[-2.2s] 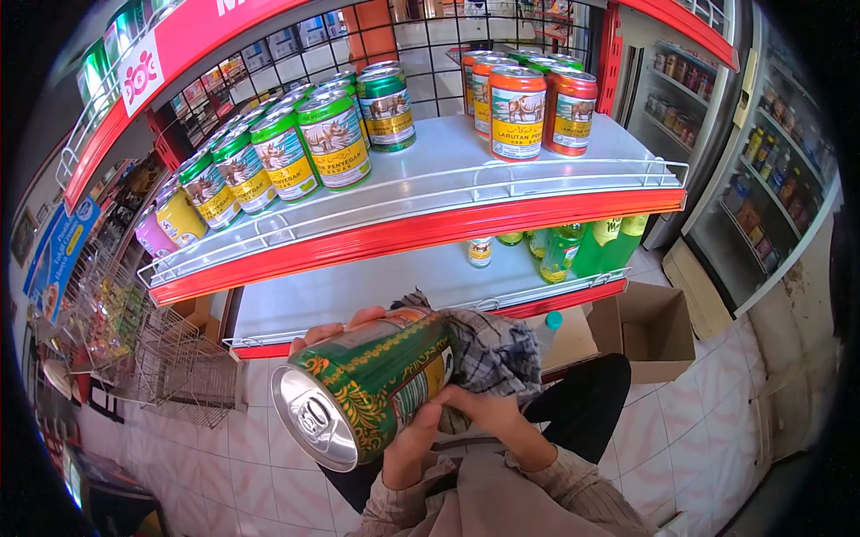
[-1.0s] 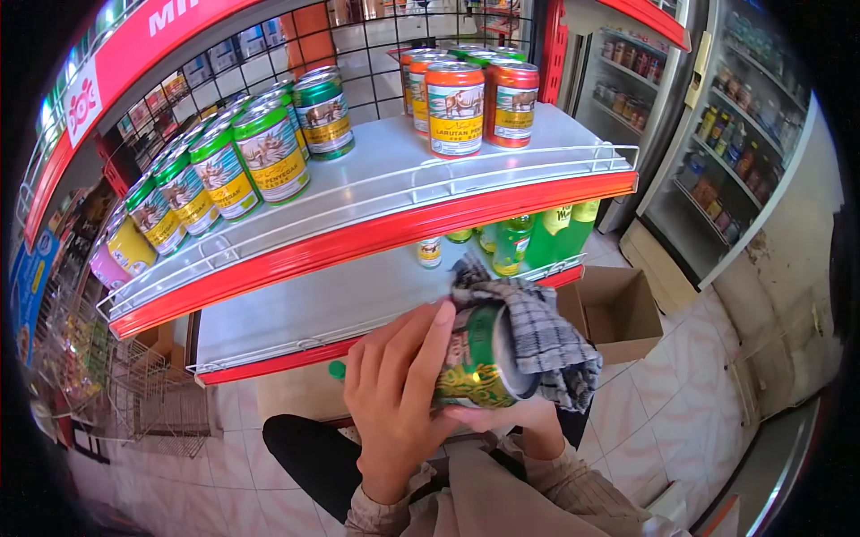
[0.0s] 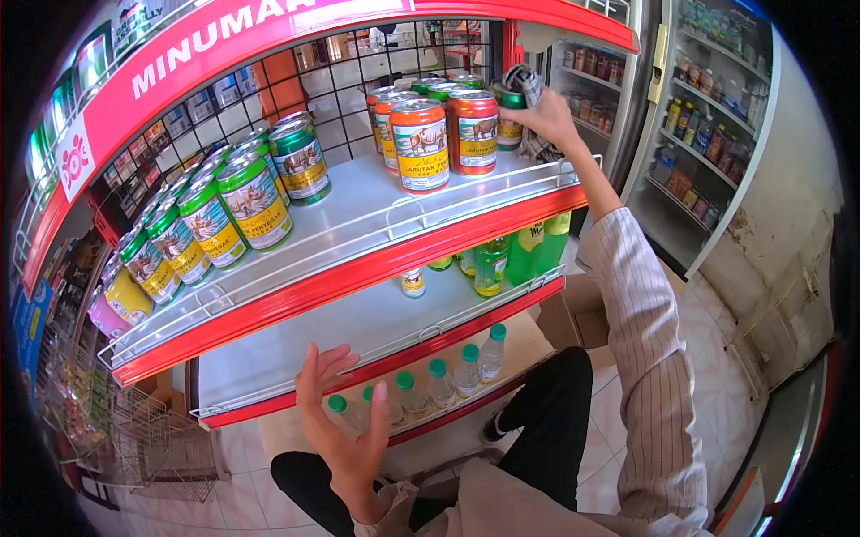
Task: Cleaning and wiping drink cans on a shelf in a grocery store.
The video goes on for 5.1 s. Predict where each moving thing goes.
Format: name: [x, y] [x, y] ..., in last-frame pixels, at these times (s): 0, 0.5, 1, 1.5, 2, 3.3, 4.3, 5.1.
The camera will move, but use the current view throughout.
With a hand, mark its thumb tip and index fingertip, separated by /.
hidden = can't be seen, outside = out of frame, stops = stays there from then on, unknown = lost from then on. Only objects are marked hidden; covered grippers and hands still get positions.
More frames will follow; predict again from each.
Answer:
checkered gray cloth: [533, 114] [527, 117] [522, 119] [544, 85] [326, 114] [331, 110] [413, 392] [459, 390]
dark green drink can: [509, 117] [501, 116] [497, 109] [494, 104] hidden hidden hidden hidden
dark green drink can: [300, 162] [300, 162] [300, 162] [300, 162] [300, 162] [300, 168] [379, 409] [413, 422]
left hand: [375, 386]/[309, 346] [395, 376]/[328, 333] [400, 368]/[342, 322] [396, 408]/[365, 368] outside/[474, 512] outside/[453, 533] [417, 428]/[365, 380] [451, 444]/[386, 372]
right hand: [496, 112]/[524, 93] [498, 118]/[514, 109] [492, 127]/[512, 124] [538, 82]/[558, 70] [333, 108]/[324, 67] [328, 125]/[346, 61] [416, 405]/[416, 361] [445, 384]/[421, 358]

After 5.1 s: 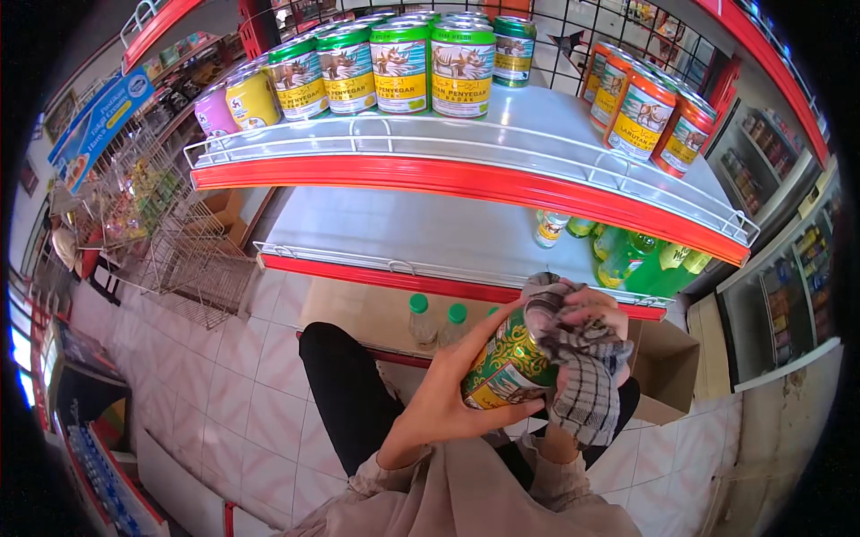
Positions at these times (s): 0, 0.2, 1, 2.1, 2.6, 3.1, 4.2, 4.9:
checkered gray cloth: [578, 356] [573, 333] [532, 342] [583, 344] [579, 350] [618, 339] [740, 152] [728, 182]
dark green drink can: [511, 362] [505, 360] [450, 349] [449, 345] [525, 345] [533, 329] [738, 166] [725, 161]
left hand: [539, 404]/[525, 300] [533, 408]/[511, 311] [500, 406]/[456, 316] [496, 386]/[428, 306] [535, 380]/[517, 302] [534, 376]/[510, 303] [485, 362]/[414, 272] [627, 140]/[594, 106]
right hand: [571, 343]/[559, 306] [562, 327]/[544, 296] [508, 380]/[513, 341] [560, 373]/[577, 330] [522, 368]/[557, 328] [554, 341]/[592, 289] [720, 137]/[749, 143] [706, 163]/[723, 148]

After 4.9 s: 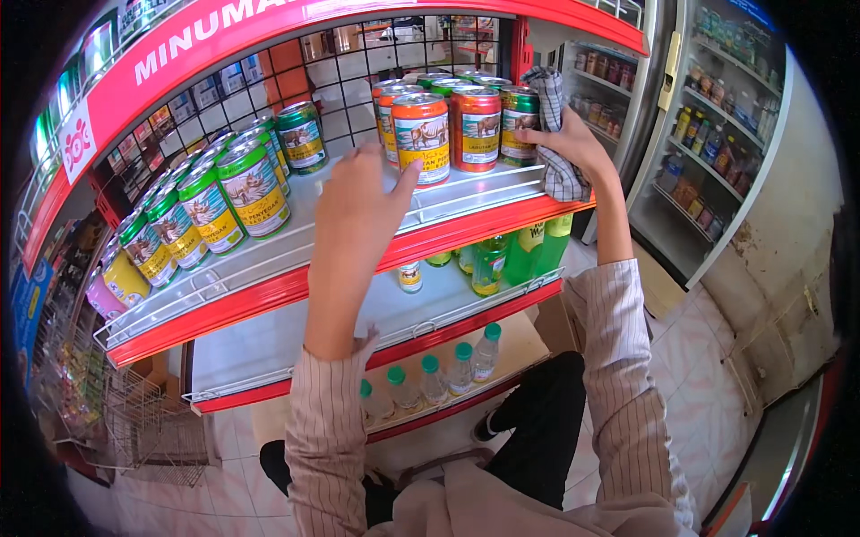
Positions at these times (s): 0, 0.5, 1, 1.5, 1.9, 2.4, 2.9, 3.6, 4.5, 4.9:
checkered gray cloth: [555, 134] [555, 134] [561, 134] [572, 120] [419, 110] [322, 122] [319, 125] [322, 107] [245, 151] [252, 145]
dark green drink can: [302, 138] [302, 138] [302, 138] [302, 138] [302, 138] [309, 146] [308, 144] [349, 134] [340, 124] [340, 124]
left hand: [412, 171]/[375, 156] [428, 173]/[400, 162] [434, 170]/[402, 161] [429, 126]/[393, 135] [328, 178]/[311, 201] [334, 195]/[320, 226] [330, 197]/[314, 228] [326, 198]/[310, 232] [328, 196]/[314, 226] [328, 201]/[316, 209]
right hand: [522, 132]/[537, 106] [519, 135]/[537, 114] [523, 129]/[537, 112] [575, 94]/[591, 97] [426, 100]/[428, 67] [290, 115]/[310, 79] [295, 137]/[325, 80] [339, 116]/[348, 79] [235, 172]/[238, 114] [248, 189]/[255, 114]

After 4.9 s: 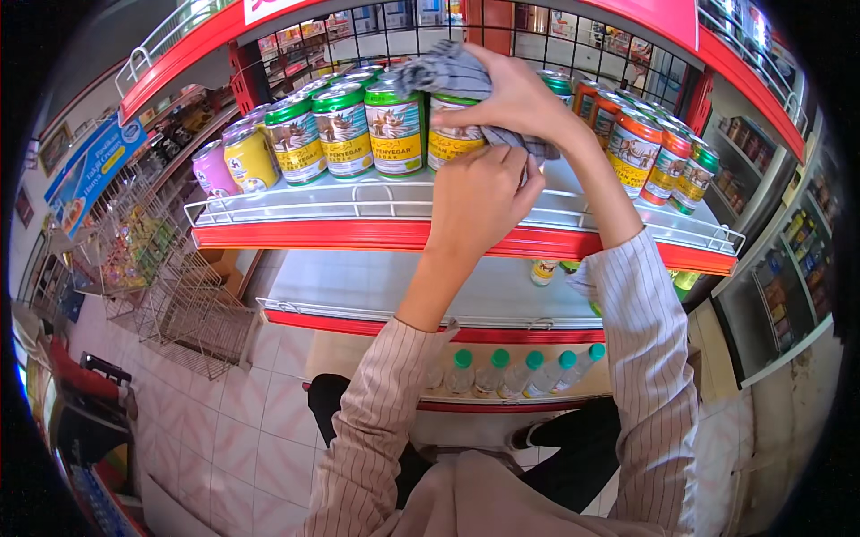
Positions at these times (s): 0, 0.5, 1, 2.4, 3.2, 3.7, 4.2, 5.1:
checkered gray cloth: [460, 83] [553, 113] [508, 415] [518, 390] [570, 374] [601, 345] [640, 344] [605, 140]
light green can with yellow label: [457, 130] [485, 134] [485, 332] [418, 400] [456, 397] [526, 359] [555, 338] [557, 127]
left hand: [527, 172]/[510, 174] [514, 184]/[469, 108] [472, 369]/[442, 313] [508, 425]/[387, 333] [510, 431]/[439, 353] [518, 382]/[531, 331] [455, 389]/[369, 342] [346, 385]/[342, 376]
right hand: [445, 124]/[465, 56] [559, 149]/[612, 85] [527, 391]/[551, 351] [489, 407]/[488, 362] [506, 426]/[532, 396] [520, 397]/[560, 333] [587, 357]/[604, 321] [548, 125]/[567, 90]

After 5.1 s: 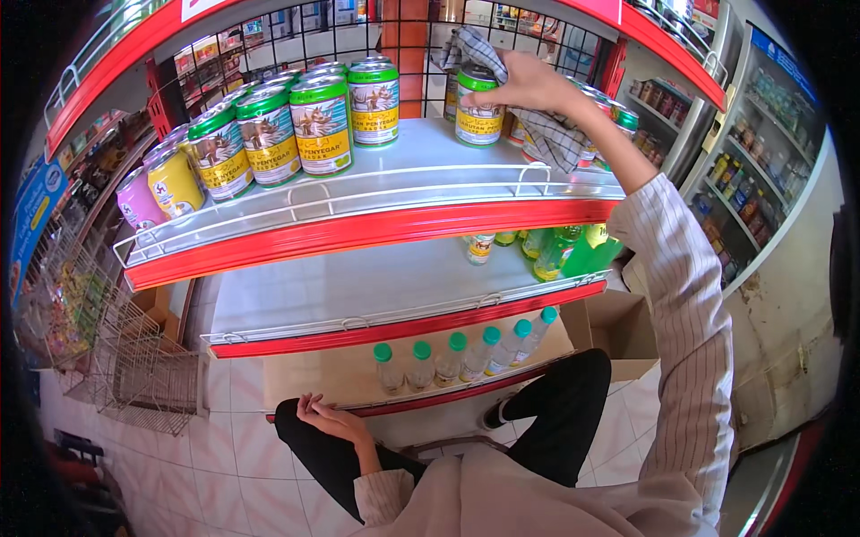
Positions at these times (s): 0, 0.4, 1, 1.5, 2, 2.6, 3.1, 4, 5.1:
checkered gray cloth: [527, 114] [519, 107] [510, 112] [444, 93] [406, 108] [420, 112] [683, 261] [492, 396] [447, 353]
light green can with yellow label: [374, 103] [374, 103] [374, 103] [374, 103] [376, 113] [384, 115] [554, 242] [435, 344] [456, 411]
left hand: [311, 406]/[305, 398] [311, 404]/[306, 397] [314, 401]/[309, 394] [315, 400]/[311, 393] [317, 400]/[311, 392] [319, 398]/[314, 390] [348, 395]/[336, 371] [442, 387]/[419, 354] [518, 394]/[448, 347]
right hand: [471, 107]/[485, 73] [471, 96]/[486, 60] [474, 110]/[492, 63] [430, 32]/outside [363, 101]/[374, 45] [400, 113]/[412, 55] [575, 280]/[598, 179] [501, 407]/[515, 338] [477, 383]/[453, 382]

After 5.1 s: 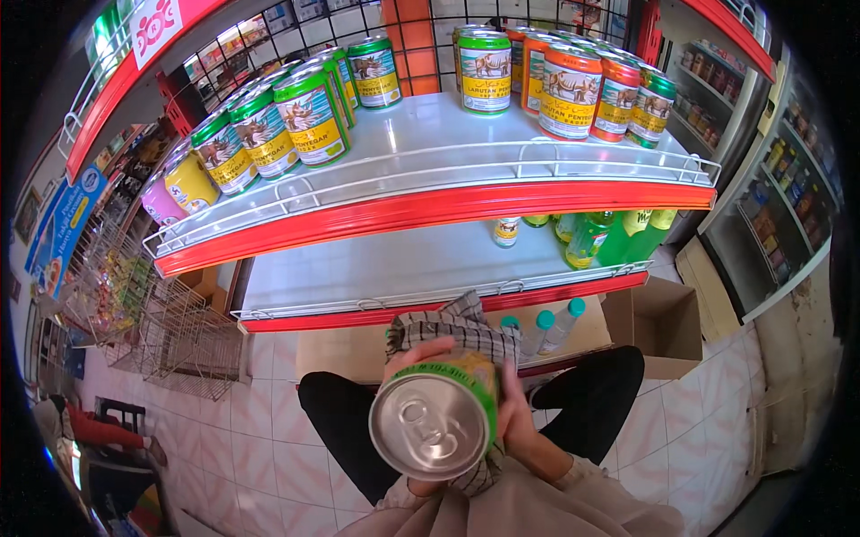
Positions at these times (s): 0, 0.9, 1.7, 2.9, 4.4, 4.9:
checkered gray cloth: [454, 342] [551, 336] [613, 112] [564, 90] [591, 162] [631, 164]
light green can with yellow label: [437, 409] [467, 375] [520, 87] [484, 84] [494, 87] [494, 89]
left hand: [503, 402]/[426, 345] [475, 375]/[426, 332] [393, 386]/[346, 356] outside [507, 135]/[494, 109] [507, 137]/[489, 100]
right hand: [479, 378]/[460, 372] [522, 387]/[518, 329] [547, 69]/[583, 11] [531, 27]/[523, 2] [594, 104]/[604, 107] [640, 112]/[642, 109]

